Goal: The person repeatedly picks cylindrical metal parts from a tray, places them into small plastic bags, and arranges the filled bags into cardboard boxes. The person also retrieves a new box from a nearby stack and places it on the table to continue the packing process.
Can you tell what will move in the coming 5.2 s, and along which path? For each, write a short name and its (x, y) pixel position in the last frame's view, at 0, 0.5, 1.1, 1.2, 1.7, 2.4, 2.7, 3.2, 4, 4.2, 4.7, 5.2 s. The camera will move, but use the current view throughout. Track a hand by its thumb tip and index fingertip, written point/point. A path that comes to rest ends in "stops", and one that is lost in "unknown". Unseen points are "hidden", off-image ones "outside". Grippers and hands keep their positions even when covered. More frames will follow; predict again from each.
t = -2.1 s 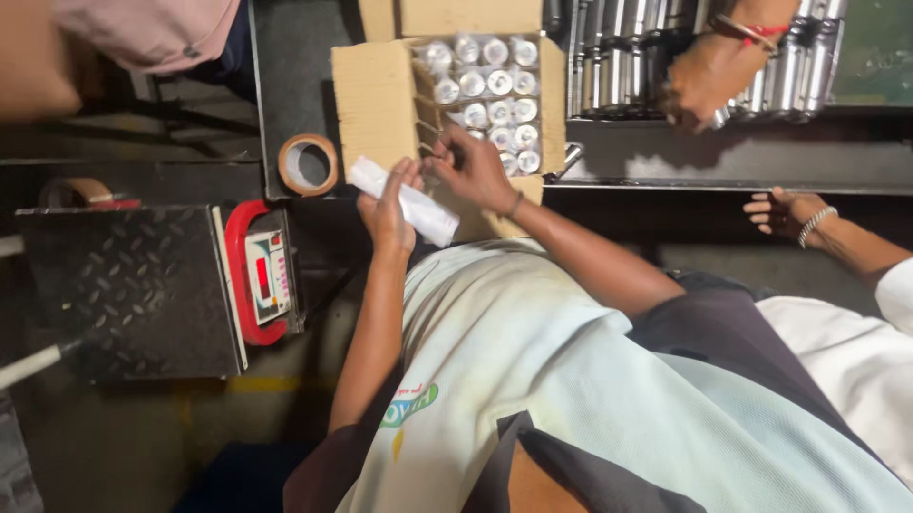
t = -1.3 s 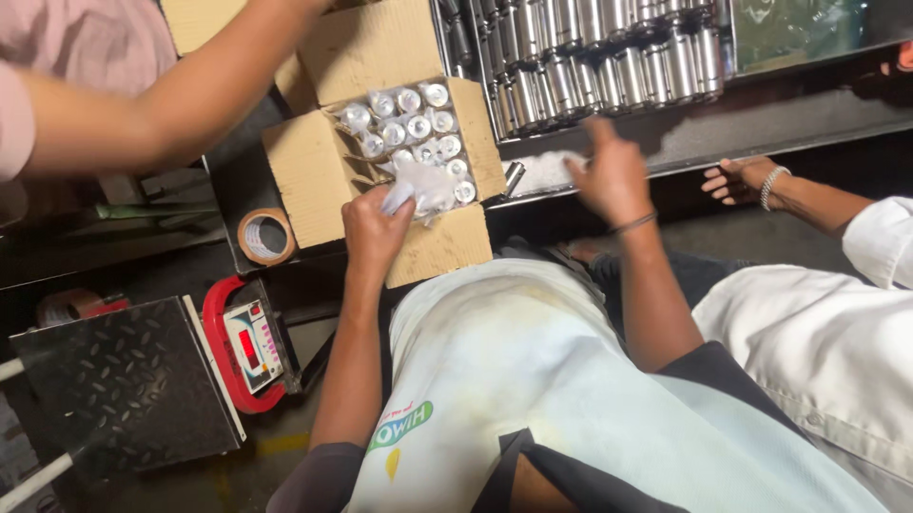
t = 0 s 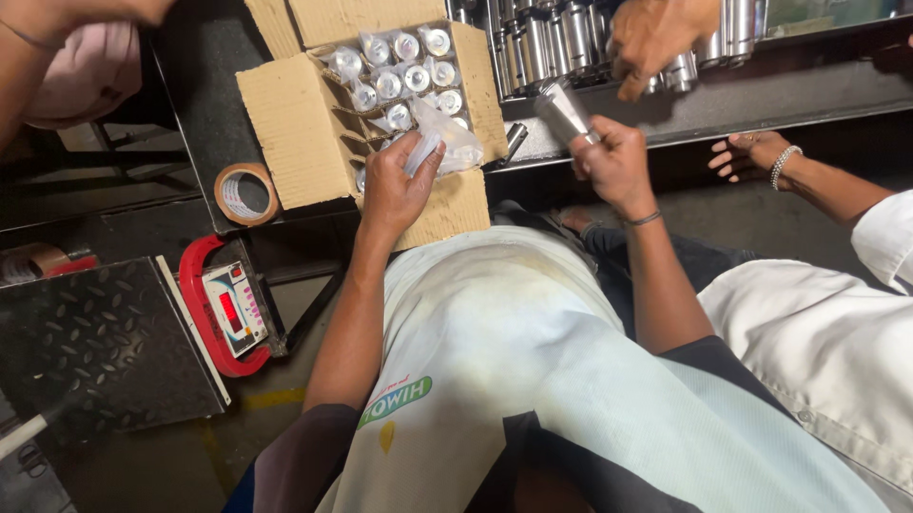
small bunch of clear plastic bags: (421, 154) (411, 160) (434, 149) (441, 147) (366, 217) (332, 191) (415, 168) (462, 133) (428, 123) (389, 145) (373, 163) (355, 149)
clear plastic bag: (451, 138) (445, 146) (474, 145) (477, 138) (396, 158) hidden hidden hidden hidden hidden hidden hidden
shiny metal cylinder: (566, 117) (516, 137) stops
shiny metal cylinder: hidden hidden (675, 48) (617, 96) (419, 159) hidden hidden hidden hidden hidden hidden hidden
shiny metal cylinder: hidden hidden hidden hidden hidden hidden hidden hidden (496, 145) (443, 152) (387, 161) (358, 150)
left hand: (441, 147)/(426, 163) (428, 153)/(422, 153) (451, 141)/(445, 140) (459, 140)/(446, 129) (345, 168)/(361, 180) (335, 177)/(343, 163) (412, 159)/(413, 163) (448, 164)/(429, 181) (419, 143)/(418, 149) (444, 188)/(441, 185) (338, 189)/(356, 201) (338, 199)/(351, 212)
right hand: (578, 142)/(577, 148) (534, 191)/(534, 188) (671, 75)/(687, 101) (656, 105)/(645, 117) (407, 143)/(401, 149) (356, 171)/(355, 154) (431, 176)/(424, 140) (488, 157)/(495, 110) (532, 118)/(503, 155) (464, 158)/(469, 157) (388, 174)/(388, 155) (361, 145)/(359, 142)

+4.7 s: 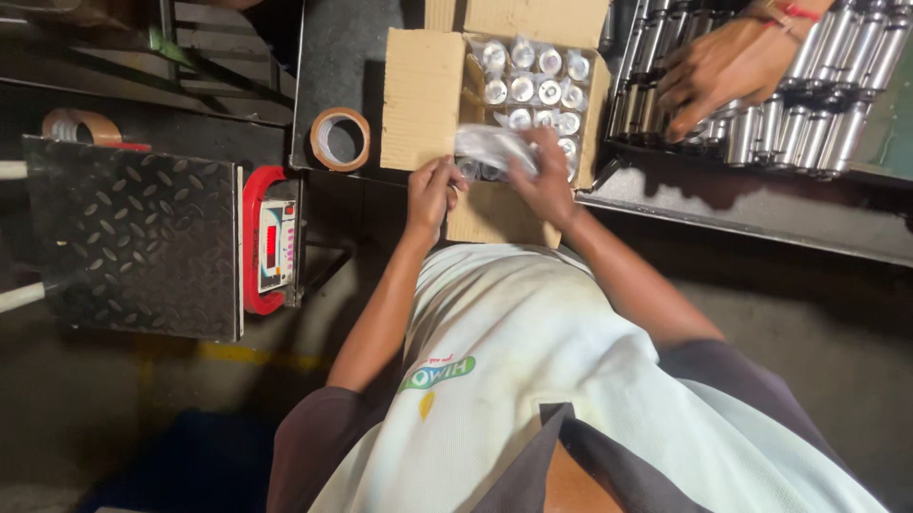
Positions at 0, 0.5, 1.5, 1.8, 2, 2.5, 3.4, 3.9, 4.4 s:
small bunch of clear plastic bags: (492, 147) (474, 130) hidden hidden hidden hidden hidden hidden hidden
shiny metal cylinder: (506, 150) (477, 132) hidden hidden hidden hidden hidden hidden hidden
left hand: (447, 160)/(457, 178) (444, 169)/(449, 186) (486, 149)/(459, 139) (483, 154)/(462, 121) (475, 148)/(451, 99) (468, 142)/(446, 94) (407, 298)/(401, 288) (378, 329)/(373, 322) (240, 346)/(239, 340)
right hand: (503, 162)/(509, 145) (482, 128)/(480, 125) (522, 202)/(531, 150) (527, 192)/(538, 152) (524, 204)/(545, 158) (645, 216)/(709, 197) (462, 129)/(467, 79) (450, 72)/(446, 59) (430, 99)/(435, 59)

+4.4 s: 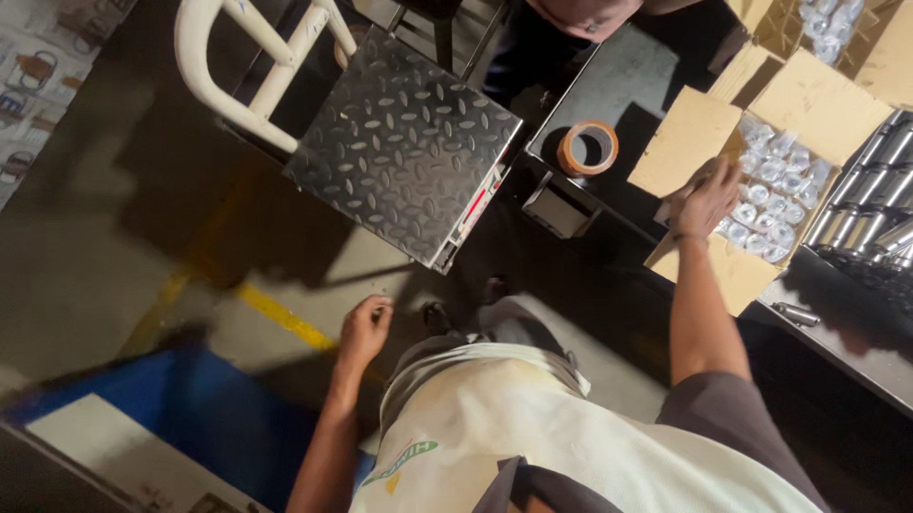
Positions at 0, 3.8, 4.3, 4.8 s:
right hand: (698, 170)/(722, 142) (410, 194)/(434, 183) (401, 189)/(428, 179) (410, 199)/(430, 186)

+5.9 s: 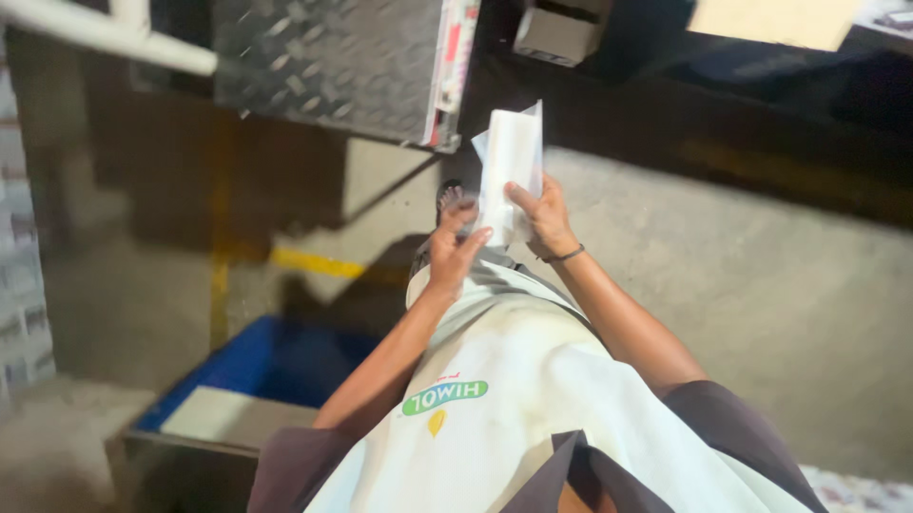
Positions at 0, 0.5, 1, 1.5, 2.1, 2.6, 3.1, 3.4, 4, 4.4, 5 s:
thick folded stack of plastic bags: (509, 174) (588, 125) outside outside outside outside outside outside outside outside outside
clear plastic bag: hidden (659, 74) outside outside outside (748, 23) outside outside hidden hidden hidden
shiny metal cylinder: hidden hidden hidden outside outside (757, 18) outside outside hidden hidden hidden
left hand: (487, 230)/(479, 211) (594, 89)/(613, 93) outside outside outside outside outside outside outside outside outside
right hand: (511, 187)/(508, 171) (678, 80)/(660, 100) outside outside outside (782, 29)/(748, 11) outside outside outside outside outside

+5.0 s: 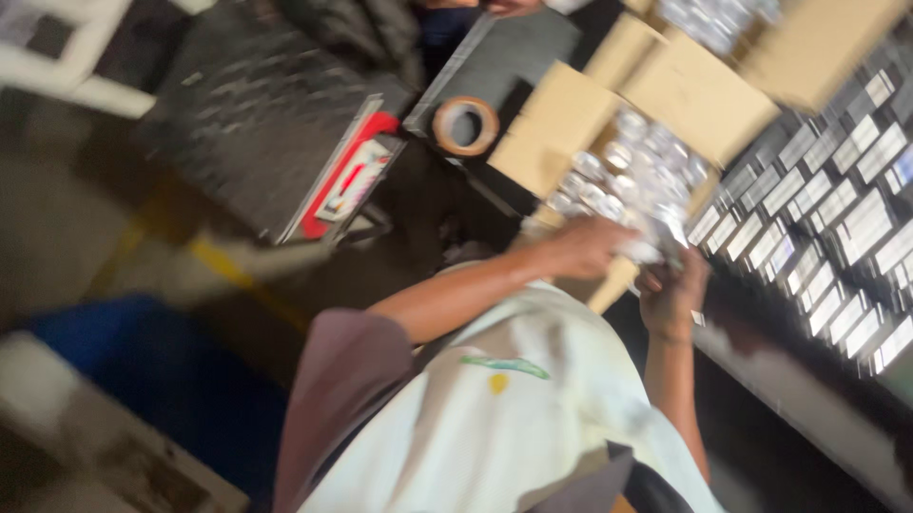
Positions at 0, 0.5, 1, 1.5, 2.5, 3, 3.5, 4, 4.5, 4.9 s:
thick folded stack of plastic bags: (636, 251) (506, 233) (533, 219) (597, 210) (592, 236) (594, 238) (616, 235) (581, 219) (608, 238) (604, 235)
clear plastic bag: (659, 211) (604, 180) hidden hidden hidden hidden hidden hidden hidden hidden
shiny metal cylinder: (668, 245) (615, 198) hidden hidden hidden hidden hidden hidden hidden hidden
clear plastic bag: hidden hidden hidden (624, 233) (635, 241) (639, 239) (659, 255) (630, 234) (653, 237) (642, 230)
shiny metal cylinder: hidden hidden hidden hidden (708, 311) (715, 305) (740, 307) stops
shiny metal cylinder: hidden hidden hidden hidden hidden hidden (756, 291) (696, 314) (718, 324) (710, 312)
left hand: (616, 259)/(640, 236) (533, 200)/(531, 214) (538, 191)/(549, 185) (601, 219)/(593, 211) (609, 248)/(595, 241) (612, 248)/(603, 240) (633, 245)/(614, 236) (603, 225)/(596, 218) (626, 247)/(619, 231) (619, 245)/(605, 231)
right hand: (696, 247)/(681, 252) (599, 199)/(612, 183) (556, 215)/(573, 201) (651, 269)/(684, 247) (673, 302)/(704, 297) (664, 297)/(675, 287) (763, 300)/(760, 316) (657, 267)/(660, 267) (712, 303)/(712, 317) (713, 314)/(728, 326)

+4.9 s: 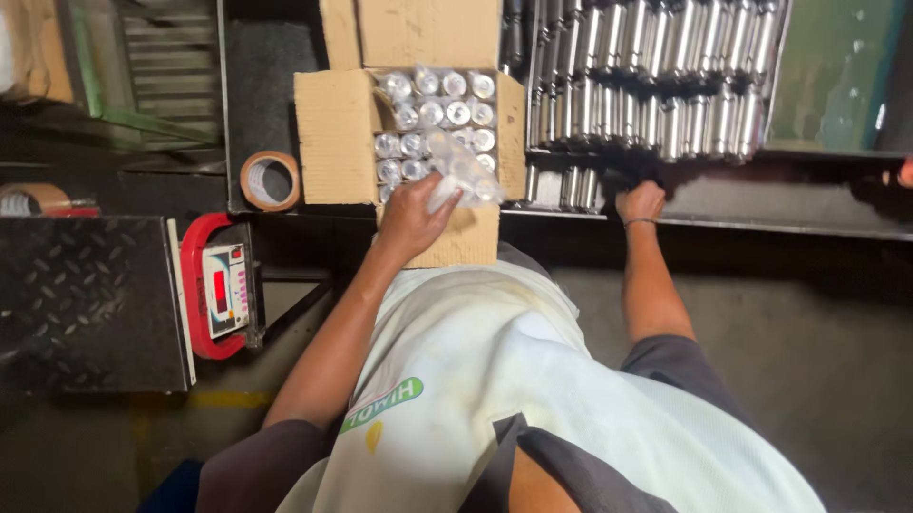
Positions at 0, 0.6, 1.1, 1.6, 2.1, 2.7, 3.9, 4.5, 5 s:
thick folded stack of plastic bags: (444, 192) (467, 179) (482, 186) (360, 245) (361, 244) (437, 173) (434, 172) (460, 201) (390, 206)
clear plastic bag: (465, 168) (486, 166) (492, 173) (378, 86) (367, 94) (391, 93) (391, 93) hidden hidden
shiny metal cylinder: (608, 181) (586, 172) (508, 175) (379, 90) (367, 96) (391, 93) (391, 93) hidden hidden
clear plastic bag: hidden hidden hidden hidden hidden (455, 186) (477, 166) (464, 164) (415, 57)
shiny metal cylinder: hidden hidden hidden hidden hidden hidden (619, 39) (489, 185) (441, 67)
left hand: (460, 193)/(444, 187) (481, 181)/(468, 162) (486, 181)/(494, 173) (355, 201)/(360, 210) (364, 219)/(373, 212) (446, 185)/(440, 185) (456, 169)/(444, 175) (468, 206)/(479, 193) (396, 167)/(402, 171)
right hand: (616, 178)/(636, 179) (588, 174)/(588, 199) (498, 178)/(492, 154) (377, 119)/(378, 104) (355, 128)/(348, 104) (463, 206)/(475, 182) (592, 60)/(626, 77) (487, 197)/(494, 171) (439, 81)/(447, 43)

